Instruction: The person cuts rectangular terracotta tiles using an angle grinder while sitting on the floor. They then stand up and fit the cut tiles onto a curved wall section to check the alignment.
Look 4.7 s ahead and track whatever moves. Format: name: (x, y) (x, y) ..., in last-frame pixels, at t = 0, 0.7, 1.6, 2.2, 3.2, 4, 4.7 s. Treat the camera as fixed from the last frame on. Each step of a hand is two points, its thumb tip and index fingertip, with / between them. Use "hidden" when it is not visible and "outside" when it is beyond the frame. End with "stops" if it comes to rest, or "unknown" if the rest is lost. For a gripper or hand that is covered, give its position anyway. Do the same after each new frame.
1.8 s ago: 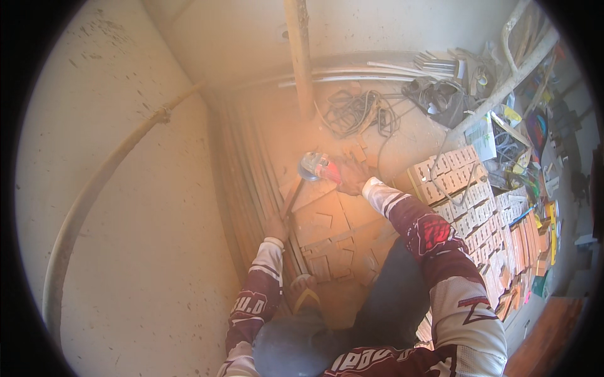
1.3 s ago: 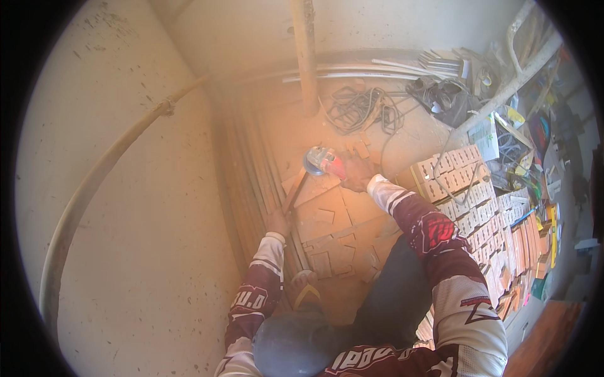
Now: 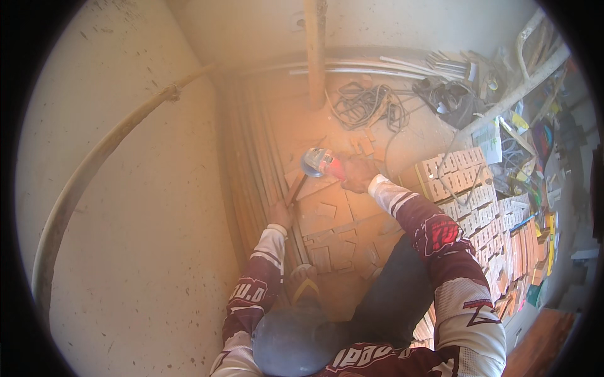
angle grinder with blue disc: (332, 167) (330, 171) (338, 161) (337, 165) (346, 155) stops
right hand: (343, 185)/(338, 159) (343, 186)/(335, 159) (347, 179)/(344, 154) (346, 181)/(341, 154) (352, 172)/(355, 150) stops

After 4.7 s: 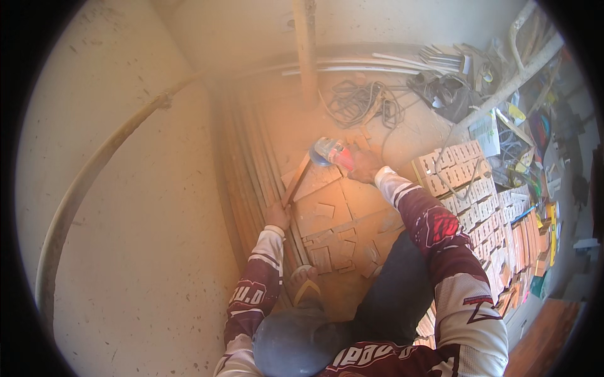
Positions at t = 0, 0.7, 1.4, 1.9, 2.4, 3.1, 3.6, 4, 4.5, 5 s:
angle grinder with blue disc: (343, 156) (338, 161) (345, 156) (354, 153) (366, 143) (362, 159) (333, 170) (351, 164) (359, 162) (356, 162)
rectangular terracotta tile: (298, 179) (296, 181) (298, 178) (298, 178) (293, 183) (288, 196) (259, 220) (257, 231) (265, 219) (264, 215)
left hand: (288, 206)/(282, 207) (289, 205)/(282, 205) (290, 206)/(281, 205) (289, 205)/(283, 207) (289, 204)/(291, 203) (288, 213)/(293, 212) (266, 244)/(271, 242) (264, 257)/(267, 255) (266, 249)/(268, 246) (264, 246)/(266, 245)
right hand: (349, 175)/(352, 153) (349, 178)/(349, 154) (352, 175)/(348, 142) (357, 169)/(359, 140) (366, 140)/(360, 142) (361, 160)/(359, 162) (331, 175)/(328, 178) (346, 168)/(345, 169) (348, 169)/(349, 169) (345, 183)/(363, 169)

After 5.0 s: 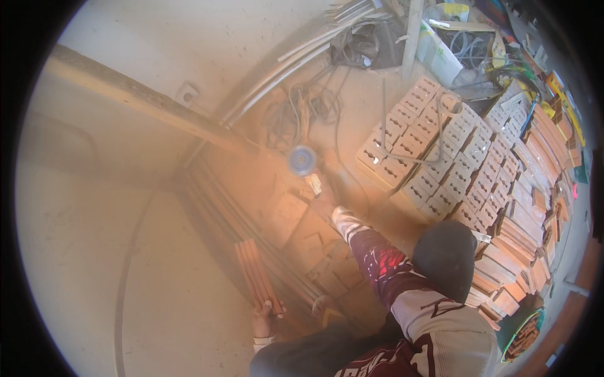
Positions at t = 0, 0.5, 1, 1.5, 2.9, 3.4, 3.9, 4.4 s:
rectangular terracotta tile: (258, 276) (260, 263) (268, 233) (250, 210) (339, 104) (503, 185) hidden hidden
left hand: (269, 301)/(272, 298) (269, 288)/(273, 286) (250, 246)/(258, 242) (262, 198)/(271, 199) (325, 104)/(302, 103) (502, 187)/(477, 180) unknown
right hand: (320, 203)/(331, 179) (320, 200)/(333, 178) (322, 265)/(333, 229) (459, 314)/(457, 302) outside unknown

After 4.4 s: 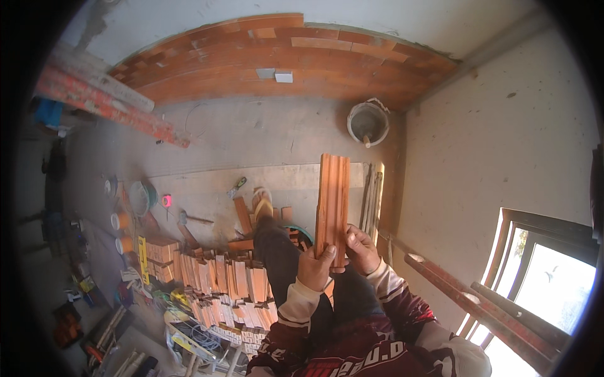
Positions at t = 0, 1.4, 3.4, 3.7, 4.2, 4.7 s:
rectangular terracotta tile: (332, 212) (331, 70) (357, 16) (360, 16) (354, 14) (354, 12)
left hand: (332, 245)/(337, 245) (291, 62)/(297, 70) (313, 21)/(316, 21) (310, 14)/(308, 5) (318, 6)/outside (316, 3)/outside
right hand: (354, 233)/(335, 231) (370, 80)/(370, 70) (396, 25)/(406, 22) (399, 26)/(407, 25) (395, 28)/(404, 26) (394, 28)/(401, 26)

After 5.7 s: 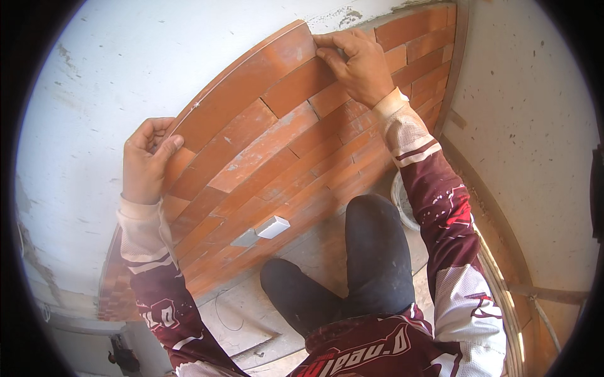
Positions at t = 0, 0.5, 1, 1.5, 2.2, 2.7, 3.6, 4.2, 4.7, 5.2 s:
rectangular terracotta tile: (243, 82) (242, 81) (242, 84) (242, 84) (241, 86) (238, 92) (251, 85) (293, 115) (375, 166) (410, 210)
left hand: (179, 136)/(177, 123) (181, 134)/(178, 120) (180, 134)/(177, 120) (173, 131)/(167, 122) (186, 142)/(175, 123) (187, 142)/(178, 126) (189, 130)/(189, 124) (234, 164)/(210, 130) (346, 194)/(347, 170) (375, 219)/(375, 218)
right hand: (322, 51)/(318, 39) (315, 51)/(315, 39) (313, 47)/(318, 31) (314, 34)/(316, 30) (309, 49)/(312, 36) (312, 48)/(314, 37) (318, 33)/(317, 39) (355, 58)/(351, 68) (408, 139)/(404, 155) (374, 301)/(357, 309)

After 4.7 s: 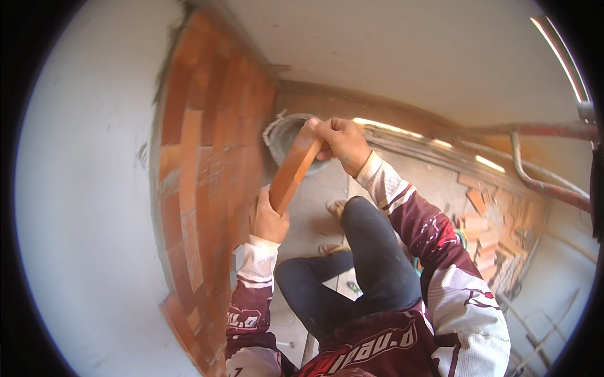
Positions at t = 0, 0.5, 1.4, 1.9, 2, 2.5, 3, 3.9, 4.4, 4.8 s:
rectangular terracotta tile: (295, 167) (348, 166) (385, 191) (465, 186) (469, 179) (498, 179) (523, 197) (530, 218) stops
left hand: (287, 208)/(269, 185) (323, 201)/(322, 197) (356, 198)/(347, 183) (447, 192)/(439, 170) (452, 181)/(445, 162) (484, 176)/(481, 171) (516, 194)/(513, 188) (526, 215)/(527, 206) (522, 216)/(526, 209) (520, 213)/(525, 208)
right hand: (315, 122)/(317, 135) (367, 249)/(358, 259) (392, 277)/(372, 273) (400, 283)/(387, 275) (403, 280)/(391, 274) (438, 265)/(426, 265) (548, 257)/(541, 256) (549, 254)/(548, 253) (521, 236)/(517, 242) (514, 229)/(510, 235)

